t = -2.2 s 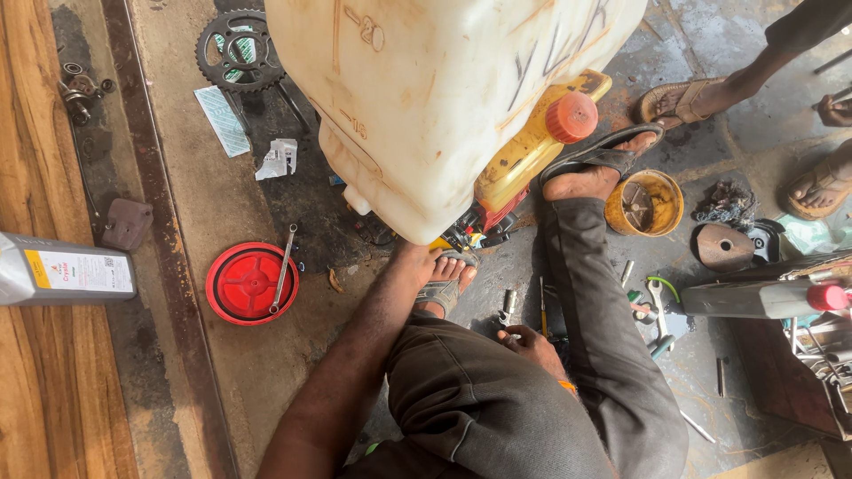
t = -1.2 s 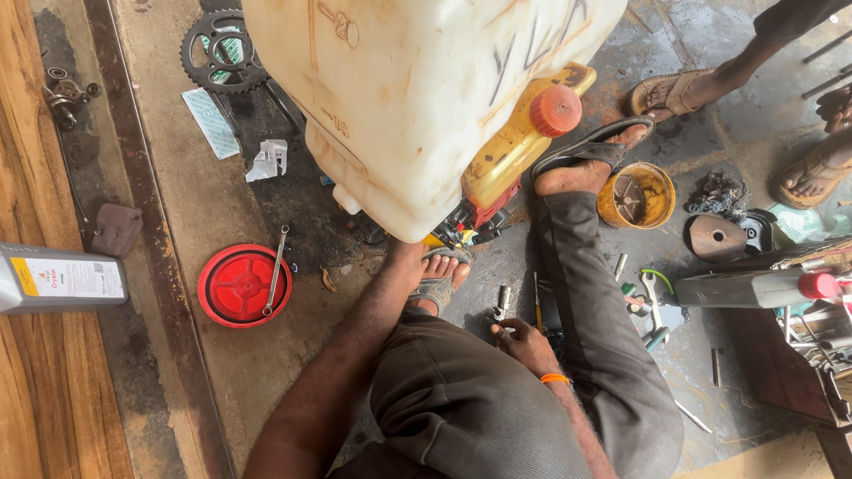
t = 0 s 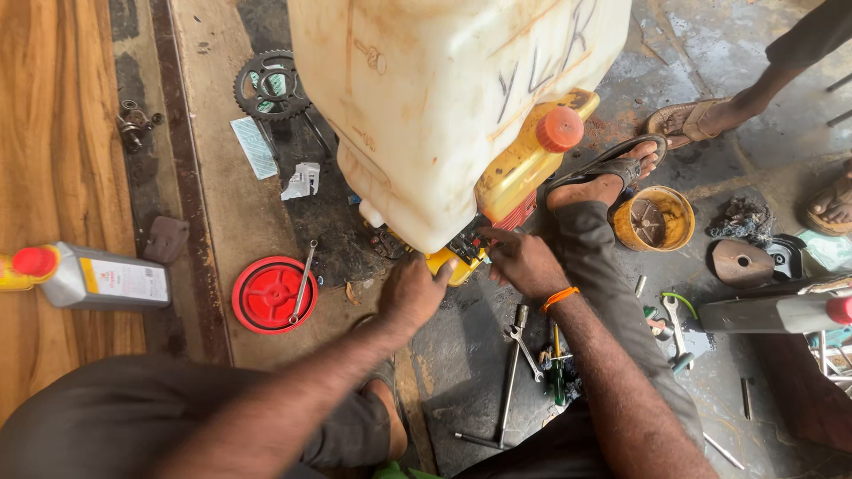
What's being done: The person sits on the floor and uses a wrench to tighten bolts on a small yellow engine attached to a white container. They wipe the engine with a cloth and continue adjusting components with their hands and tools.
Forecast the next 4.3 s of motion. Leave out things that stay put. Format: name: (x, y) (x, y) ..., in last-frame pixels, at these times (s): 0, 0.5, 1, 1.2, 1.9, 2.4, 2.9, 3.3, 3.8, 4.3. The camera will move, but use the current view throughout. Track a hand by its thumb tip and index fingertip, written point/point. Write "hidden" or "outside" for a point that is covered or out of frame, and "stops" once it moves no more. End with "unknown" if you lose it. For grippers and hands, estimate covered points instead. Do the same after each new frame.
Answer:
left hand: (456, 271)/(430, 260) (470, 234)/(451, 229) (468, 238)/(456, 237) (465, 233)/(452, 232) (466, 236)/(445, 229) (472, 235)/(446, 227) (474, 232)/(452, 224) (468, 233)/(454, 232) (474, 227)/(458, 227) (467, 230)/(448, 235)
right hand: (492, 254)/(481, 232) (476, 256)/(463, 221) (489, 258)/(487, 244) (482, 252)/(469, 219) (478, 259)/(473, 217) (475, 251)/(469, 227) (479, 254)/(471, 222) (485, 255)/(469, 224) (482, 258)/(476, 244) (472, 251)/(477, 233)

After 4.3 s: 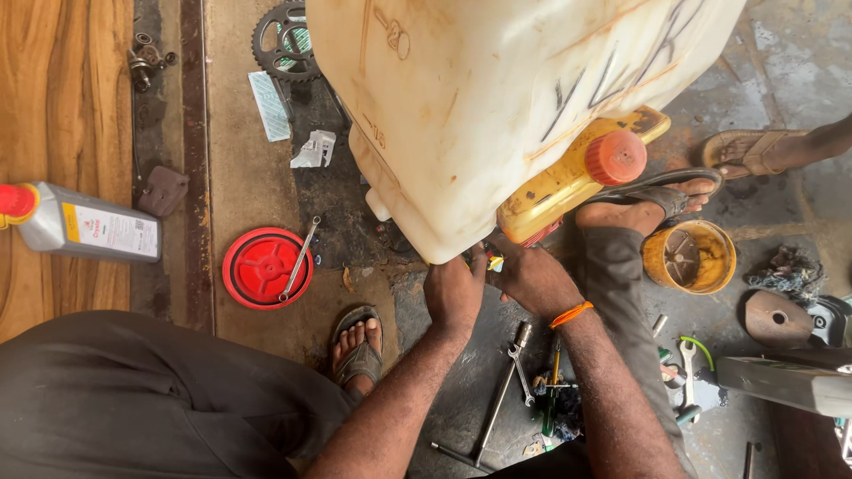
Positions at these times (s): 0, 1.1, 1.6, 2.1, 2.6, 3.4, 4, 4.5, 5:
left hand: (485, 248)/(463, 248) (482, 251)/(456, 242) (479, 250)/(459, 244) (484, 260)/(462, 241) (479, 278)/(470, 244) (377, 220)/(380, 218) (362, 213)/(368, 219) (375, 223)/(381, 226) (374, 224)/(372, 218)
right hand: (487, 275)/(496, 254) (490, 270)/(487, 245) (488, 277)/(491, 245) (482, 274)/(485, 245) (482, 281)/(486, 239) (585, 321)/(589, 306) (560, 316)/(579, 300) (554, 314)/(571, 297) (548, 317)/(568, 301)

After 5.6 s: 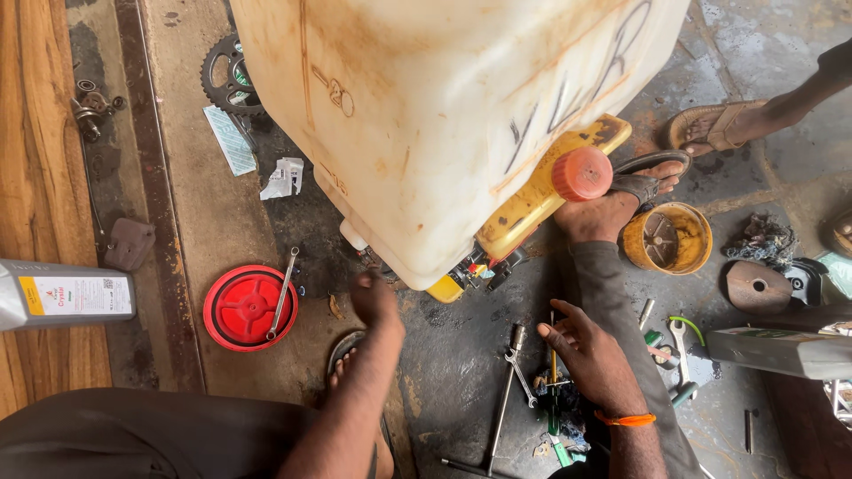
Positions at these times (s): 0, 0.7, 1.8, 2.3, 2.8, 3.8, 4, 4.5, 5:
left hand: (373, 267)/(376, 270) (430, 247)/(432, 240) (430, 250)/(428, 243) (430, 248)/(432, 242) (437, 249)/(436, 240) (440, 247)/(431, 239) (429, 245)/(429, 239) (436, 247)/(430, 242) (440, 249)/(434, 238)

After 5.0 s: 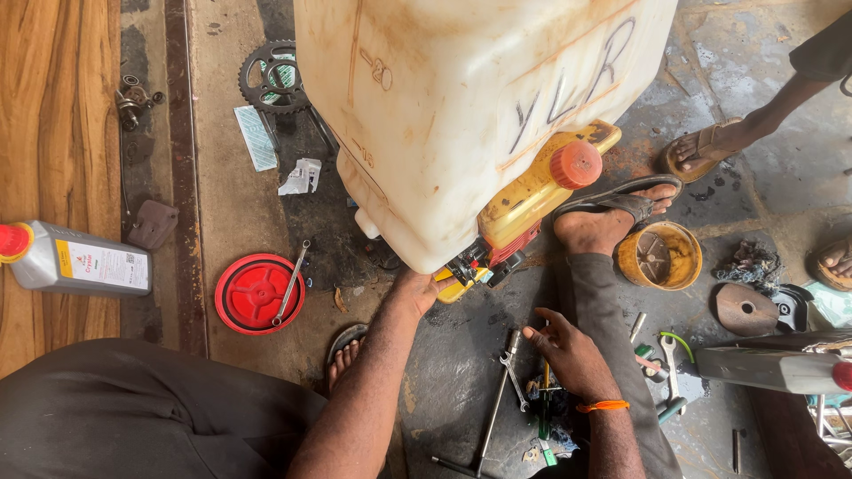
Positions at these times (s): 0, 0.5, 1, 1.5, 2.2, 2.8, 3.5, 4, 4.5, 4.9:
right hand: (526, 331)/(542, 312) (470, 314)/(472, 273) (453, 291)/(456, 269) (441, 279)/(448, 265) (454, 284)/(463, 278) (444, 281)/(455, 282) (442, 284)/(456, 288) (441, 284)/(458, 286) (439, 285)/(455, 284) (451, 286)/(456, 272)

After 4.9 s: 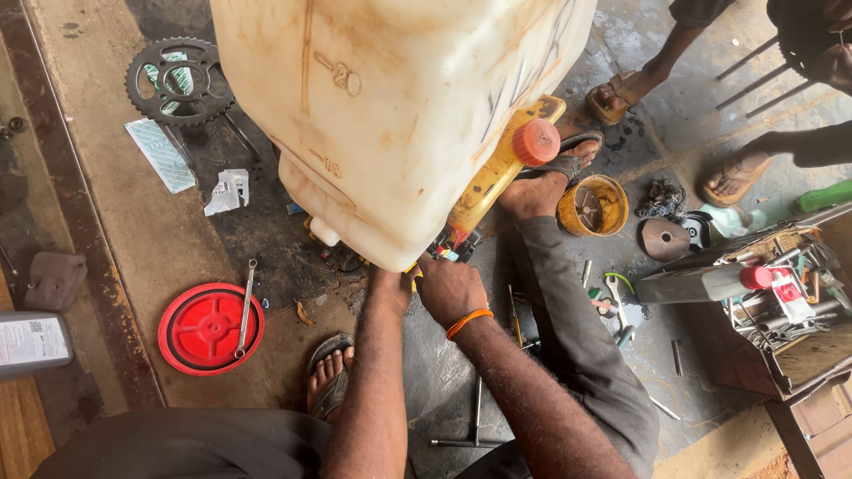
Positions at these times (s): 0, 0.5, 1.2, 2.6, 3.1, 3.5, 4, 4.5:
small silver open-ended wrench: (490, 350) (490, 350) (490, 350) (490, 350) (490, 350) (490, 350) (493, 351) (489, 322)
left hand: (402, 234)/(401, 226) (402, 234)/(395, 229) (404, 235)/(398, 230) (402, 236)/(399, 229) (407, 235)/(400, 230) (404, 236)/(398, 231) (448, 310)/(440, 316) (499, 358)/(499, 371)
right hand: (426, 278)/(427, 262) (434, 274)/(428, 254) (442, 271)/(432, 252) (434, 273)/(431, 255) (430, 274)/(432, 254) (428, 271)/(437, 252) (490, 356)/(500, 344) (492, 327)/(490, 325)

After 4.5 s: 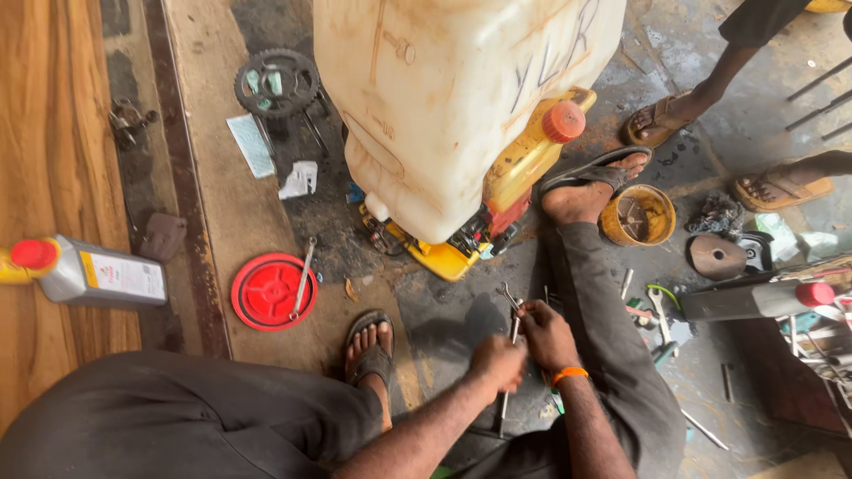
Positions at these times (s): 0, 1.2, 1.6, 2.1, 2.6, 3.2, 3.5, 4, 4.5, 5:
small silver open-ended wrench: (518, 307) hidden hidden hidden hidden hidden hidden hidden hidden (481, 361)
left hand: (525, 343)/(525, 356) (405, 233)/(410, 231) (400, 234)/(409, 231) (415, 234)/(420, 230) (414, 230)/(429, 239) (441, 224)/(453, 230) (445, 226)/(456, 232) (424, 226)/(437, 226) (450, 289)/(455, 305) (367, 229)/(378, 235)
right hand: (520, 312)/(519, 312) (456, 257)/(456, 239) (449, 262)/(454, 261) (444, 259)/(445, 264) (445, 262)/(449, 269) (446, 261)/(446, 266) (451, 270)/(451, 274) (448, 267)/(452, 259) (488, 330)/(488, 324) (492, 320)/(498, 311)

